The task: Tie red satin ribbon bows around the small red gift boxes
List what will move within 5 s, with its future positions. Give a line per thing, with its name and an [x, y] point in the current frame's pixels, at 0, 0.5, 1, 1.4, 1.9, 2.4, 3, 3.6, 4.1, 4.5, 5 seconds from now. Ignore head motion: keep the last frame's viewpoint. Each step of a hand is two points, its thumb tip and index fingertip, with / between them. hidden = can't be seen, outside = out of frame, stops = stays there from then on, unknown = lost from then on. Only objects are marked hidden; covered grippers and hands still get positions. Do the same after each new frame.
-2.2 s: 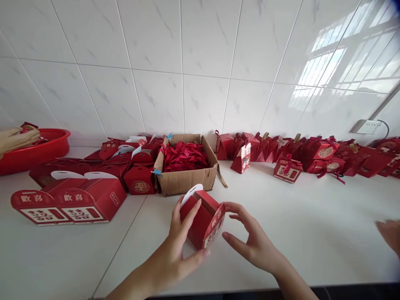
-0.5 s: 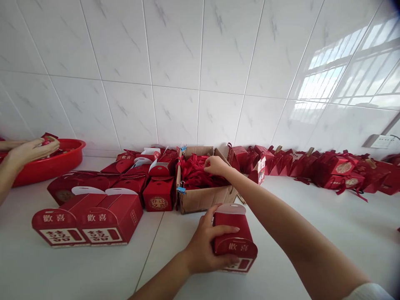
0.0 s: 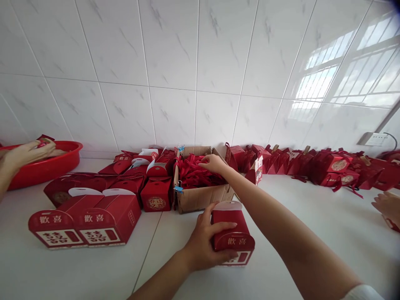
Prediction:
small red gift box: [232, 234] [232, 231] [234, 227] [234, 228] [233, 230] [231, 223] [233, 219] [233, 220] [236, 219] stops
red satin ribbon: hidden [239, 160] [304, 248] [305, 263] [290, 231] [289, 216] [275, 221] [275, 221] [273, 221] [273, 223] [273, 225]
left hand: [237, 260]/[235, 226] [236, 254]/[234, 224] [234, 241]/[234, 220] [234, 242]/[234, 221] [236, 249]/[229, 212] [232, 216]/[223, 212] [224, 209]/[224, 220] [229, 207]/[228, 216] [237, 209]/[231, 208] [240, 206]/[237, 210] [241, 197]/[232, 213]
right hand: [200, 162]/[200, 160] [256, 163]/[258, 169] [324, 254]/[306, 246] [280, 234]/[281, 236] [292, 185]/[286, 178] [290, 155]/[291, 156] [271, 199]/[276, 204] [268, 201]/[278, 205] [256, 204]/[266, 208] [264, 208]/[273, 210] [250, 204]/[262, 207]

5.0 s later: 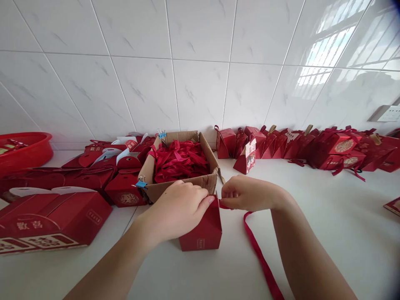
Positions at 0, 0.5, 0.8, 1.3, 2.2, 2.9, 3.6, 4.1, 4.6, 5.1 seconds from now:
red satin ribbon: [249, 231] [242, 225] [236, 227] [225, 203] [225, 225] [225, 229] [229, 236] [227, 234] [211, 220] [195, 206]
left hand: [212, 197]/[201, 215] [202, 179]/[193, 192] [190, 183]/[182, 196] [188, 208]/[191, 211] [187, 217]/[184, 203] [180, 217]/[180, 208] [178, 212]/[179, 211] [170, 203]/[159, 217] unknown
right hand: [225, 203]/[239, 207] [209, 178]/[204, 188] [204, 183]/[206, 195] [320, 149]/[319, 171] [200, 191]/[203, 206] [197, 195]/[200, 210] [191, 200]/[199, 210] [191, 200]/[200, 211] [220, 187]/[216, 192] [226, 216]/[228, 215]

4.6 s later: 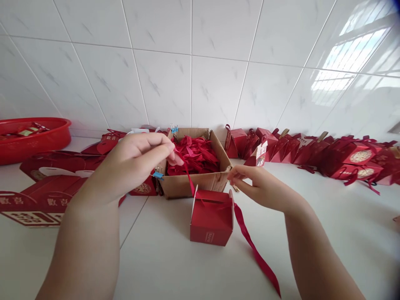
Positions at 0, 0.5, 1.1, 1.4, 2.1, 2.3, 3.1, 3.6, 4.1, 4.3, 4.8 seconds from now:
red satin ribbon: [229, 213] [215, 198] [211, 197] [212, 196] [211, 195] [212, 195] [221, 195] [229, 194] [231, 167] [229, 160] [229, 165]
right hand: [236, 183]/[231, 188] [240, 212]/[241, 212] [250, 205]/[265, 206] [249, 203]/[268, 204] [267, 174]/[271, 177] [274, 165]/[278, 166] [290, 165]/[286, 161] [283, 140]/[283, 147] [236, 149]/[230, 151] [238, 150]/[234, 152] [237, 144]/[239, 154]

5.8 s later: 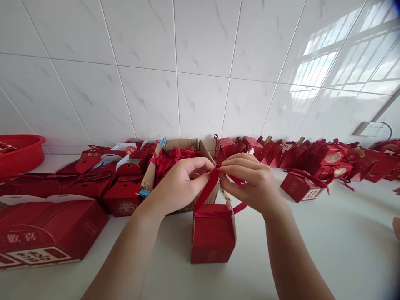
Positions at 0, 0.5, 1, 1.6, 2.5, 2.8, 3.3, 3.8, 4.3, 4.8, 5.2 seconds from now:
small red gift box: [212, 234] [212, 234] [212, 234] [212, 234] [212, 234] [212, 234] [216, 239] [216, 237] [218, 240] stops
red satin ribbon: [214, 178] [217, 174] [214, 199] [211, 210] [217, 214] [222, 213] [217, 212] [216, 215] [217, 219] [218, 221] [219, 223]
left hand: [213, 173]/[217, 179] [204, 167]/[205, 159] [168, 193]/[170, 193] [173, 226]/[168, 241] [203, 225]/[195, 223] [208, 227]/[211, 215] [175, 196]/[161, 211] [194, 225]/[173, 230] [194, 229]/[188, 219] [212, 227]/[212, 219] [213, 227]/[206, 209]
right hand: [223, 174]/[216, 178] [233, 165]/[231, 172] [257, 191]/[255, 198] [247, 228]/[249, 234] [252, 206]/[249, 210] [250, 206]/[248, 212] [250, 215]/[248, 219] [258, 221]/[257, 224] [262, 214]/[259, 208] [226, 236]/[214, 207] [227, 241]/[220, 207]

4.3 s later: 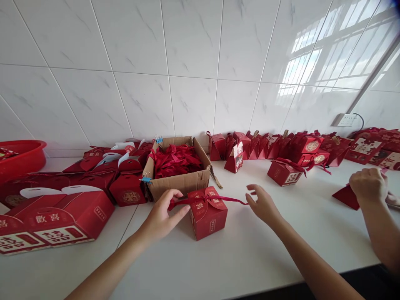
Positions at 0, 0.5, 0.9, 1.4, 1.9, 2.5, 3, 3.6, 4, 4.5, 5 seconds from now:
red satin ribbon: [207, 197] [208, 199] [208, 200] [208, 201] [208, 201] [210, 202] [210, 202] [212, 204] [215, 195] [218, 189] [215, 193]
left hand: [188, 206]/[183, 199] [203, 204]/[202, 198] [203, 203]/[198, 191] [200, 200]/[194, 196] [202, 201]/[197, 211] [203, 199]/[189, 211] [203, 201]/[199, 205] [202, 202]/[190, 209] [200, 204]/[199, 198] [216, 187]/[217, 188] [207, 193]/[207, 189]
right hand: [246, 195]/[245, 191] [214, 209]/[204, 188] [215, 213]/[209, 188] [219, 197]/[226, 206] [219, 200]/[228, 206] [226, 205]/[230, 204] [225, 205]/[233, 209] [224, 206]/[230, 212] [225, 191]/[220, 196] [224, 191]/[217, 190] [212, 193]/[211, 198]

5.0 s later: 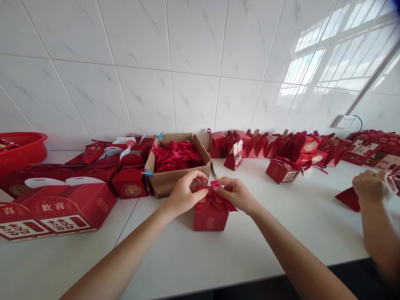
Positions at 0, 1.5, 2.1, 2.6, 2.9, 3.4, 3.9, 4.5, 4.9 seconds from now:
red satin ribbon: [215, 187] [206, 185] [210, 186] [207, 187] [209, 188] [208, 193] [209, 190] [213, 189] [214, 195]
left hand: [207, 187]/[207, 183] [213, 172]/[211, 181] [214, 187]/[211, 180] [210, 192]/[209, 187] [209, 192]/[205, 193] [208, 193]/[204, 196] [203, 190]/[204, 196] [211, 196]/[211, 193] [211, 195]/[210, 195]
right hand: [212, 186]/[211, 192] [211, 196]/[212, 203] [210, 189]/[222, 199] [211, 189]/[214, 196] [211, 188]/[219, 185] [209, 194]/[206, 192] [211, 191]/[210, 198] [211, 190]/[207, 198] [213, 193]/[208, 201]

